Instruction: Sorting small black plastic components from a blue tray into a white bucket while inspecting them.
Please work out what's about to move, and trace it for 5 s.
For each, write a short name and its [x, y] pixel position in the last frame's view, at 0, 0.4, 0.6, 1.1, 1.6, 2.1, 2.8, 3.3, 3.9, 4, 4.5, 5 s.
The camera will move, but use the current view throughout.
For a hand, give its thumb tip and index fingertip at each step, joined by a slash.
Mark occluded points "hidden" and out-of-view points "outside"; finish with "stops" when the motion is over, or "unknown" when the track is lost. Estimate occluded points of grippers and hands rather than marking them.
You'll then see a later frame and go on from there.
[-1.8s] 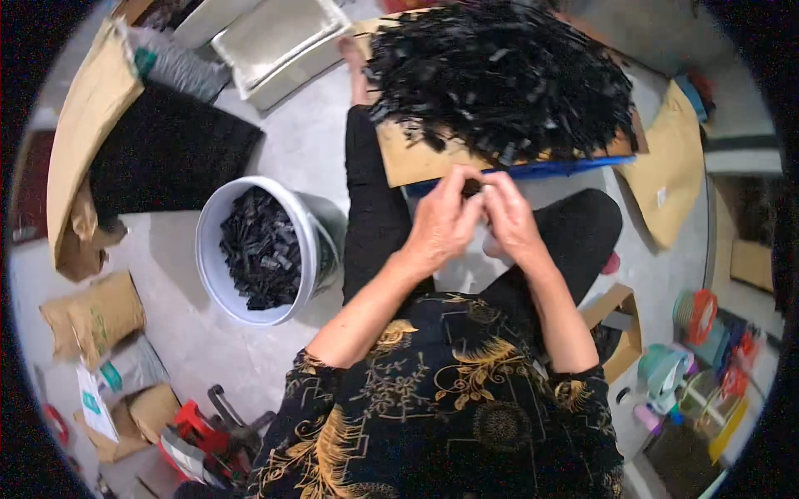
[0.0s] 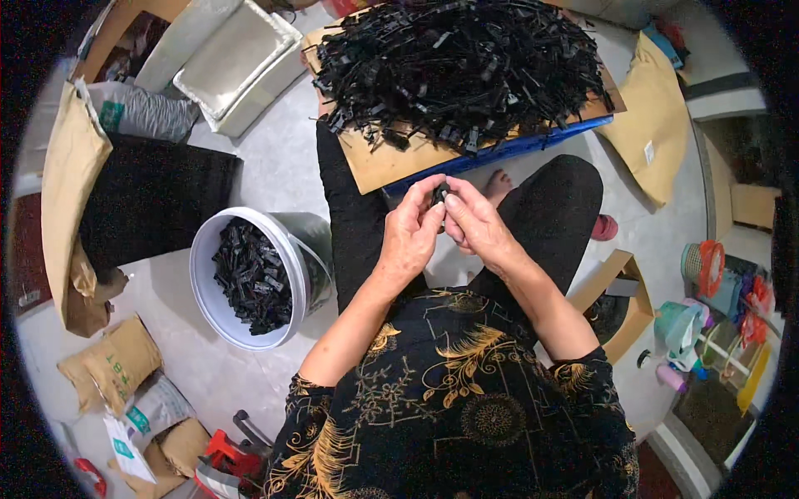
small black plastic part: [441, 193] [454, 188] [459, 186] [458, 188] [428, 183] [397, 220] hidden hidden hidden hidden hidden [381, 215]
small black plastic part: hidden hidden hidden hidden hidden hidden [469, 131] [444, 183] [448, 178] [449, 178] [454, 177] [385, 158]
thin metal hand tool: hidden [457, 197] [460, 196] [460, 193] hidden hidden [471, 109] [449, 151] [455, 164] [456, 167] [460, 177] [456, 161]
left hand: [442, 206]/[443, 181] [453, 202]/[454, 178] [459, 201]/[459, 175] [456, 199]/[460, 176] [432, 197]/[428, 172] [390, 199]/[395, 202] [423, 200]/[412, 169] [451, 205]/[445, 162] [453, 192]/[447, 167] [454, 192]/[450, 166] [453, 184]/[459, 161] [385, 159]/[379, 136]
right hand: [451, 197]/[439, 182] [463, 197]/[449, 182] [470, 197]/[454, 182] [466, 192]/[451, 178] [452, 186]/[446, 167] [483, 157]/[474, 141] [468, 116]/[472, 129] [444, 161]/[451, 176] [463, 179]/[447, 171] [462, 183]/[448, 170] [459, 177]/[448, 163] [444, 172]/[439, 165]

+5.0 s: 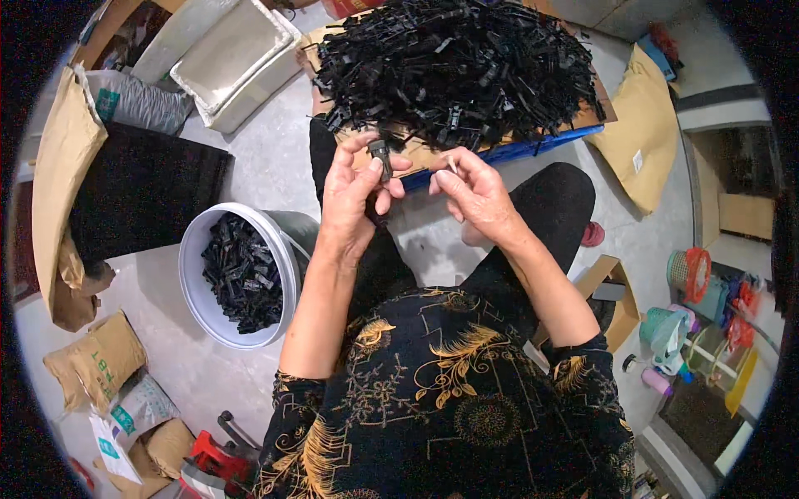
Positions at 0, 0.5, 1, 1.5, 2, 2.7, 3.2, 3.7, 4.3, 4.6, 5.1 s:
small black plastic part: [381, 158] [394, 174] [435, 189] [463, 195] [453, 187] [445, 185] [421, 191] [424, 198] [254, 240] [210, 281] [209, 275]
thin metal hand tool: [451, 163] [436, 157] [454, 176] [482, 180] hidden hidden hidden hidden [437, 190] hidden hidden
left hand: [381, 160]/[376, 137] [389, 176]/[392, 151] [432, 192]/[434, 168] [468, 209]/[467, 182] [461, 200]/[455, 178] [450, 196]/[448, 172] [433, 202]/[428, 183] [428, 209]/[425, 190] [273, 238]/[268, 229] [210, 278]/[204, 273] [214, 274]/[205, 263]
right hand: [439, 174]/[434, 167] [422, 169]/[417, 165] [447, 182]/[439, 181] [473, 193]/[469, 194] [469, 193]/[461, 194] [458, 186]/[452, 190] [440, 199]/[431, 201] [433, 203]/[431, 208] [435, 202]/[436, 215] [431, 201]/[436, 205] [470, 171]/[474, 167]

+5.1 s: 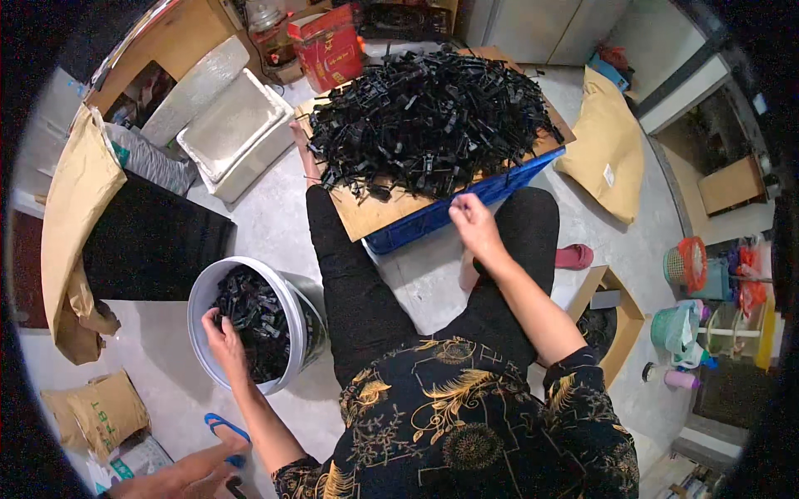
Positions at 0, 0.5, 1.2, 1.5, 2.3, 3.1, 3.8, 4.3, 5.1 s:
small black plastic part: hidden hidden hidden [466, 183] [462, 196] [439, 255] [432, 256] [433, 253] [419, 245]
thin metal hand tool: hidden hidden hidden hidden hidden hidden [439, 258] [437, 252] [455, 236]
left hand: [223, 319]/[214, 309] [256, 287]/[245, 274] [457, 235]/[458, 216] [459, 221]/[457, 202] [462, 220]/[447, 187] [446, 270]/[438, 247] [440, 267]/[435, 247] [435, 261]/[436, 241] [419, 246]/[415, 232]
right hand: [453, 210]/[456, 207] [482, 189]/[487, 179] [465, 186]/[468, 173] [471, 190]/[474, 178] [470, 193]/[468, 190] [451, 261]/[444, 256] [441, 258]/[431, 250] [439, 252]/[430, 241] [445, 246]/[437, 243]

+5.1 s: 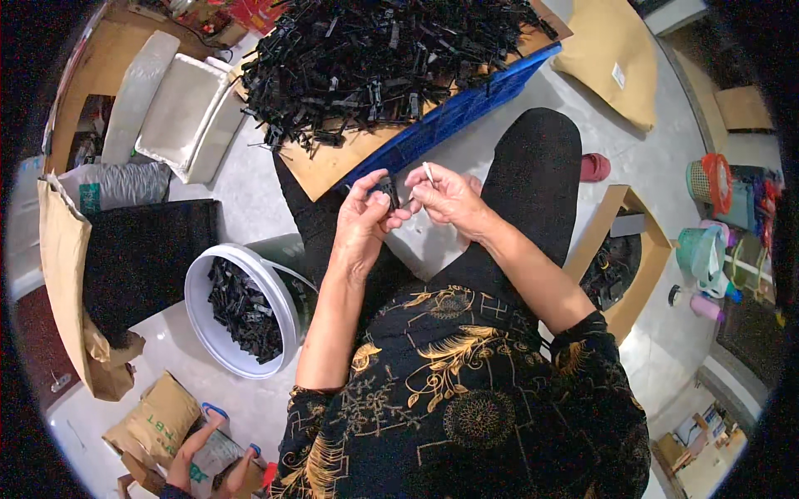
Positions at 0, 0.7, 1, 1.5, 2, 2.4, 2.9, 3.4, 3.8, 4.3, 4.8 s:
small black plastic part: [388, 191] [408, 199] [399, 193] [400, 194] [397, 205] [391, 228] [391, 221] [393, 219] hidden hidden hidden
small black plastic part: hidden hidden hidden hidden [416, 107] [416, 107] [421, 108] [408, 170] [406, 176] stops
thin metal hand tool: [428, 173] [424, 181] [414, 193] hidden hidden hidden hidden hidden hidden hidden [412, 179]
left hand: [386, 194]/[382, 175] [422, 213]/[415, 183] [407, 202]/[399, 178] [411, 202]/[403, 187] [401, 194]/[395, 195] [381, 204]/[388, 212] [395, 196]/[395, 182] [405, 178]/[397, 156] [405, 177]/[403, 163] [414, 186]/[411, 167] [411, 187]/[408, 166]
right hand: [417, 188]/[408, 185] [414, 195]/[415, 200] [418, 190]/[413, 200] [413, 199]/[413, 206] [411, 178]/[416, 173] [425, 129]/[434, 121] [426, 133]/[430, 131] [422, 188]/[418, 182] [422, 198]/[416, 185] [425, 182]/[411, 173] [417, 179]/[405, 171]

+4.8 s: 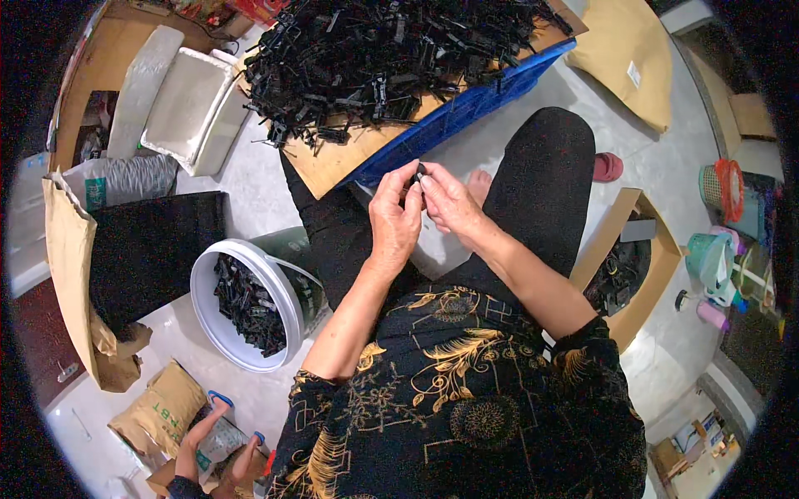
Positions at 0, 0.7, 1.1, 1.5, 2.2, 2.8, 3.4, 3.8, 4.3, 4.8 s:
small black plastic part: [418, 175] [390, 192] [413, 197] [408, 189] [394, 195] [216, 322] hidden hidden hidden hidden
small black plastic part: hidden hidden hidden hidden hidden hidden hidden hidden [304, 3] outside
thin metal hand tool: [419, 177] [435, 171] [431, 170] [419, 178] [410, 185] [402, 190] [419, 185] [407, 190] [398, 191] [398, 193]
left hand: [418, 185]/[416, 163] [388, 194]/[384, 171] [412, 202]/[409, 174] [418, 202]/[411, 178] [405, 203]/[392, 187] [224, 321]/[210, 314] [274, 163]/[270, 159] [265, 92]/[259, 86] [312, 9]/outside outside
right hand: [424, 178]/[413, 169] [420, 184]/[416, 186] [420, 183]/[417, 188] [418, 183]/[417, 195] [406, 195]/[404, 199] [401, 195]/[405, 206] [415, 194]/[418, 203] [403, 201]/[408, 207] [396, 201]/[404, 209] [396, 202]/[407, 207]

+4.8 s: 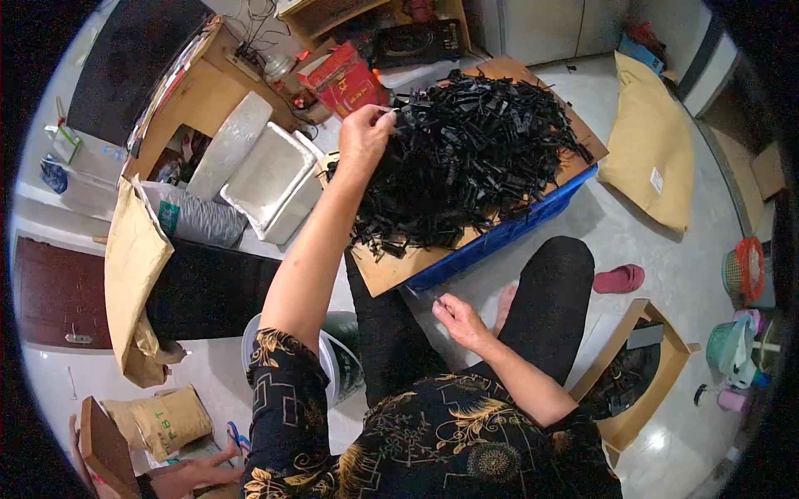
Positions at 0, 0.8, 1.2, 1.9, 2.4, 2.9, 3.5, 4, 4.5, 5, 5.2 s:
small black plastic part: [393, 115] [440, 320] [443, 328] [430, 304] [432, 305] [421, 294] [435, 311] [439, 309] [437, 296] stops
thin metal hand tool: [438, 301] [448, 288] hidden hidden hidden hidden [454, 293] [455, 294] [443, 297] stops
left hand: [391, 117]/[387, 117] [430, 319]/[432, 318] [442, 331]/[434, 311] [439, 312]/[431, 295] [438, 312]/[433, 297] [431, 300]/[422, 284] [431, 312]/[437, 294] [444, 318]/[450, 296] [438, 305]/[438, 283] stops
right hand: [435, 308]/[444, 314] [446, 292]/[438, 304] [442, 309]/[438, 316] [444, 308]/[442, 312] [442, 308]/[441, 312] [440, 297]/[436, 292] [449, 301]/[442, 301] stops

